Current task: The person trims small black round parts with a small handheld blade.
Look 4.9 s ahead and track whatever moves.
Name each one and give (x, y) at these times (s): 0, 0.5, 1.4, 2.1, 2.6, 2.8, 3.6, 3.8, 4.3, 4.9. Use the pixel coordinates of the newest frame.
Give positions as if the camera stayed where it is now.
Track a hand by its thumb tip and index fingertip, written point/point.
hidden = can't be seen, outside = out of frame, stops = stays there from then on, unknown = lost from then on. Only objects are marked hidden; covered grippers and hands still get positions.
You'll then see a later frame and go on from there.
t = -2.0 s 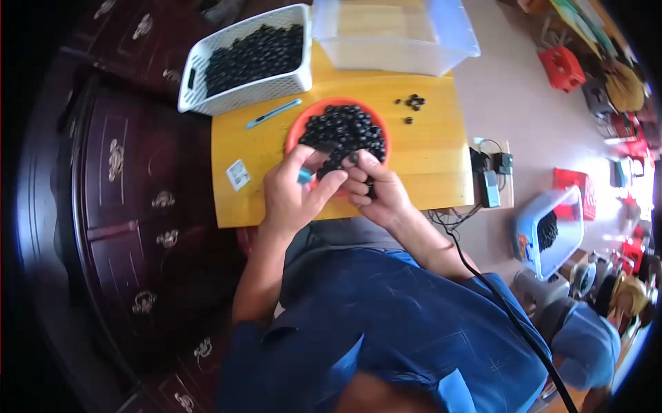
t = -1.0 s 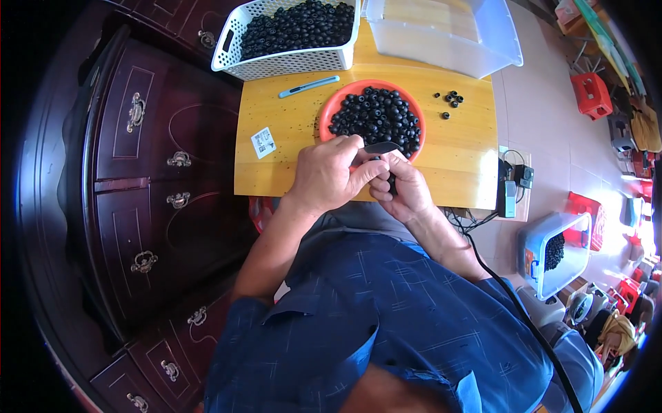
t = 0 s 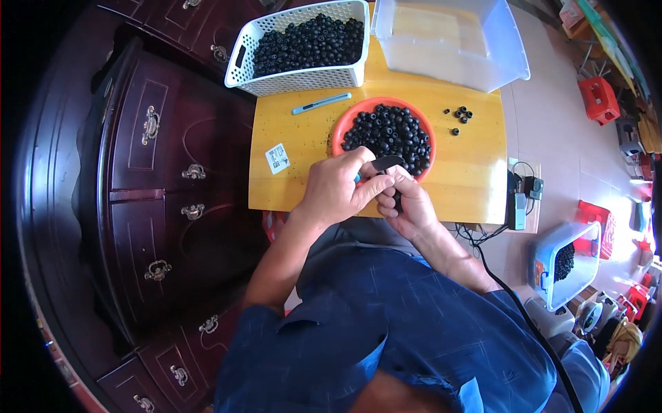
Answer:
small knife with teal handle: (370, 168) (287, 73) (361, 182) (348, 180) (353, 195) (359, 203) (348, 213) (345, 212) (357, 217) (374, 193)
handful of black round parts: (398, 200) (392, 200) (389, 186) (377, 189) (386, 215) (392, 221) (388, 219) (389, 220) (391, 216) (409, 218)
small black round part: hidden hidden hidden hidden (374, 193) (379, 201) (372, 201) (370, 198) (381, 189) (390, 197)
left hand: (393, 178)/(369, 176) (314, 75)/(301, 63) (374, 191)/(369, 168) (369, 186)/(359, 176) (373, 196)/(367, 191) (381, 205)/(375, 198) (375, 206)/(371, 195) (372, 203)/(371, 190) (383, 196)/(380, 191) (404, 212)/(383, 187)
right hand: (393, 168)/(386, 175) (383, 168)/(364, 177) (393, 151)/(358, 148) (378, 161)/(364, 162) (384, 185)/(371, 195) (387, 189)/(380, 206) (377, 191)/(374, 201) (379, 191)/(377, 201) (384, 182)/(381, 196) (401, 184)/(389, 196)

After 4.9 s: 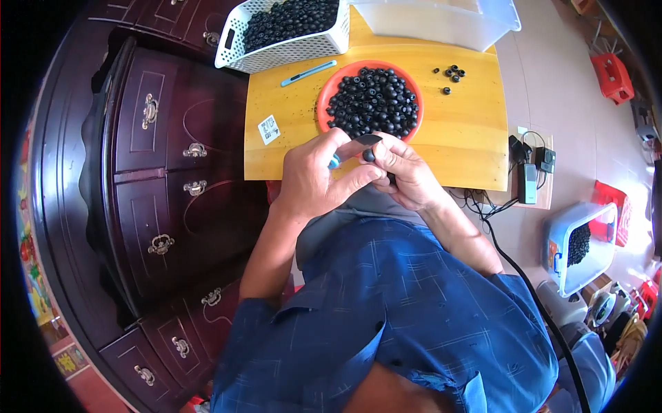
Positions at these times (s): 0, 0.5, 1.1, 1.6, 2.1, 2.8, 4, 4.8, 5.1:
small knife with teal handle: (349, 151) (351, 145) (347, 137) (347, 138) (276, 46) (363, 140) (333, 140) (343, 131) (347, 138)
handful of black round parts: (391, 178) (382, 173) (378, 165) (376, 163) (379, 155) (386, 149) (375, 152) hidden hidden
small black round part: (369, 155) (359, 155) (357, 147) (357, 145) hidden hidden hidden hidden hidden
small black round part: hidden hidden hidden hidden hidden hidden (355, 123) (356, 139) (356, 145)
left hand: (381, 169)/(359, 145) (373, 162)/(346, 153) (372, 154)/(341, 142) (365, 148)/(341, 141) (300, 45)/(284, 32) (368, 147)/(366, 130) (350, 133)/(347, 117) (366, 149)/(342, 135) (371, 152)/(344, 139)
right hand: (380, 142)/(368, 155) (369, 139)/(347, 149) (366, 134)/(347, 140) (364, 134)/(352, 141) (378, 117)/(357, 136) (386, 105)/(351, 106) (361, 124)/(358, 130) (364, 131)/(347, 133) (369, 136)/(353, 141)

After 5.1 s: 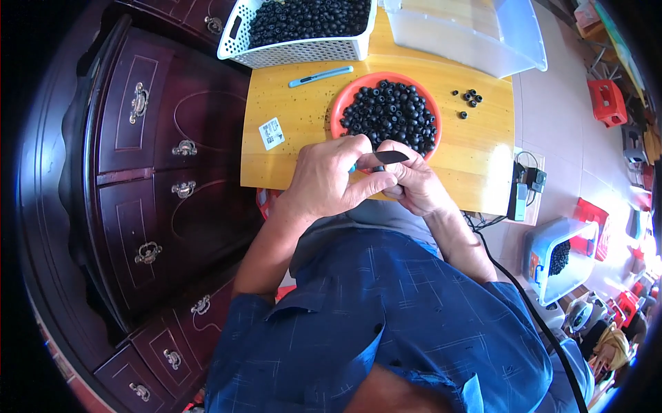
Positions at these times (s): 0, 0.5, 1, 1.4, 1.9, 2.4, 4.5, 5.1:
small knife with teal handle: (370, 160) (371, 153) (367, 161) (367, 151) (325, 69) (382, 157) (332, 195) (342, 174)
handful of black round parts: hidden hidden (395, 182) (393, 177) (403, 156) (403, 164) hidden hidden
left hand: (395, 179)/(366, 161) (394, 172)/(362, 156) (389, 175)/(357, 163) (382, 161)/(366, 150) (352, 75)/(340, 44) (386, 166)/(385, 143) (356, 178)/(350, 166) (369, 193)/(346, 172)
right hand: (393, 161)/(375, 163) (390, 156)/(365, 154) (385, 153)/(378, 159) (382, 147)/(372, 148) (412, 121)/(381, 123) (403, 123)/(368, 115) (366, 161)/(362, 175) (367, 165)/(349, 177)

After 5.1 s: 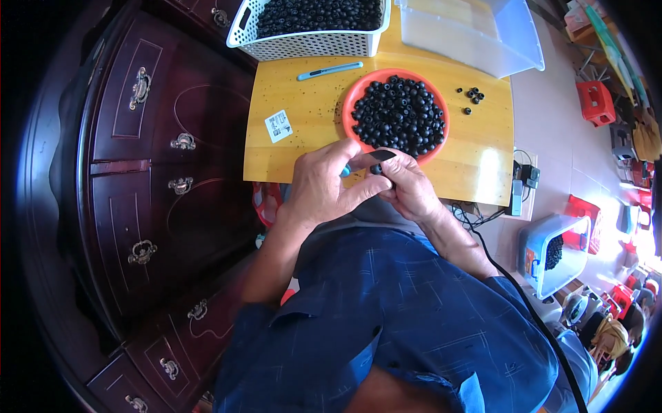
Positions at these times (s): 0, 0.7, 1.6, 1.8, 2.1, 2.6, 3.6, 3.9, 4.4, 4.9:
small knife with teal handle: (361, 162) (370, 166) (365, 157) (368, 156) (329, 29) (398, 166) (385, 160) (379, 159) (363, 158) (368, 162)
left hand: (389, 180)/(364, 160) (390, 178)/(361, 165) (390, 167)/(366, 156) (383, 166)/(366, 158) (355, 46)/(330, 16) (406, 175)/(404, 147) (385, 160)/(382, 149) (386, 166)/(385, 152) (382, 157)/(379, 141) (385, 150)/(383, 138)
right hand: (384, 154)/(365, 166) (377, 157)/(376, 177) (378, 157)/(355, 161) (379, 155)/(364, 167) (406, 139)/(385, 153) (415, 129)/(379, 122) (388, 153)/(386, 156) (386, 155)/(385, 160) (384, 144)/(388, 156) (390, 140)/(391, 150)

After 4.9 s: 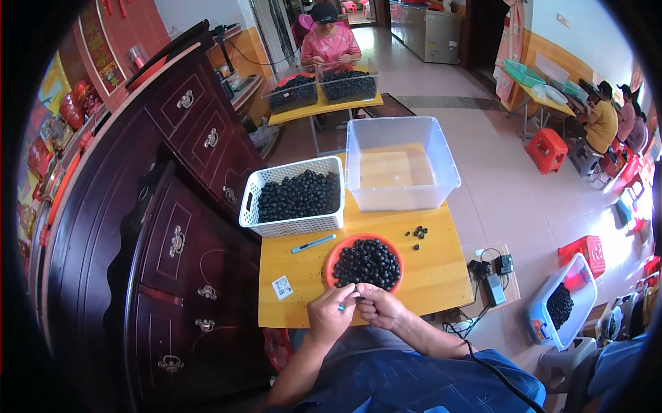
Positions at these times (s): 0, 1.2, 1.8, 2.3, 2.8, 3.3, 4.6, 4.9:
left hand: (356, 294)/(352, 286) (367, 305)/(348, 293) (367, 303)/(348, 299) (362, 295)/(346, 294) (356, 291)/(351, 286) (357, 291)/(354, 286) (364, 298)/(342, 300) (366, 296)/(343, 298)
right hand: (360, 287)/(362, 293) (365, 292)/(361, 297) (365, 295)/(352, 294) (360, 292)/(353, 292) (361, 281)/(362, 288) (364, 282)/(366, 290) (362, 296)/(346, 297) (363, 294)/(347, 295)

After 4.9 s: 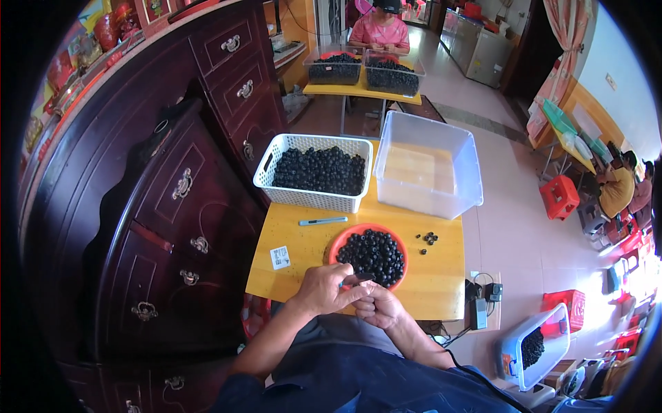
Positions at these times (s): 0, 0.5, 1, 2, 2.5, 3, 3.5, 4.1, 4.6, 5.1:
small knife with teal handle: (352, 280) (352, 279) (353, 280) (337, 252) (359, 296) (346, 289) (338, 294) (348, 284) (357, 290) (357, 288)
left hand: (369, 287)/(345, 284) (369, 287)/(346, 284) (368, 287)/(345, 284) (347, 262)/(343, 245) (363, 299)/(365, 288) (351, 287)/(350, 283) (357, 291)/(359, 275) (366, 298)/(350, 282) (371, 303)/(348, 290) (370, 302)/(347, 286)
right hand: (364, 284)/(346, 282) (365, 284)/(347, 282) (362, 282)/(362, 287) (382, 263)/(358, 259) (379, 265)/(354, 259) (363, 281)/(361, 290) (364, 281)/(363, 287) (369, 285)/(359, 291) (363, 294)/(344, 288) (363, 293)/(343, 289)

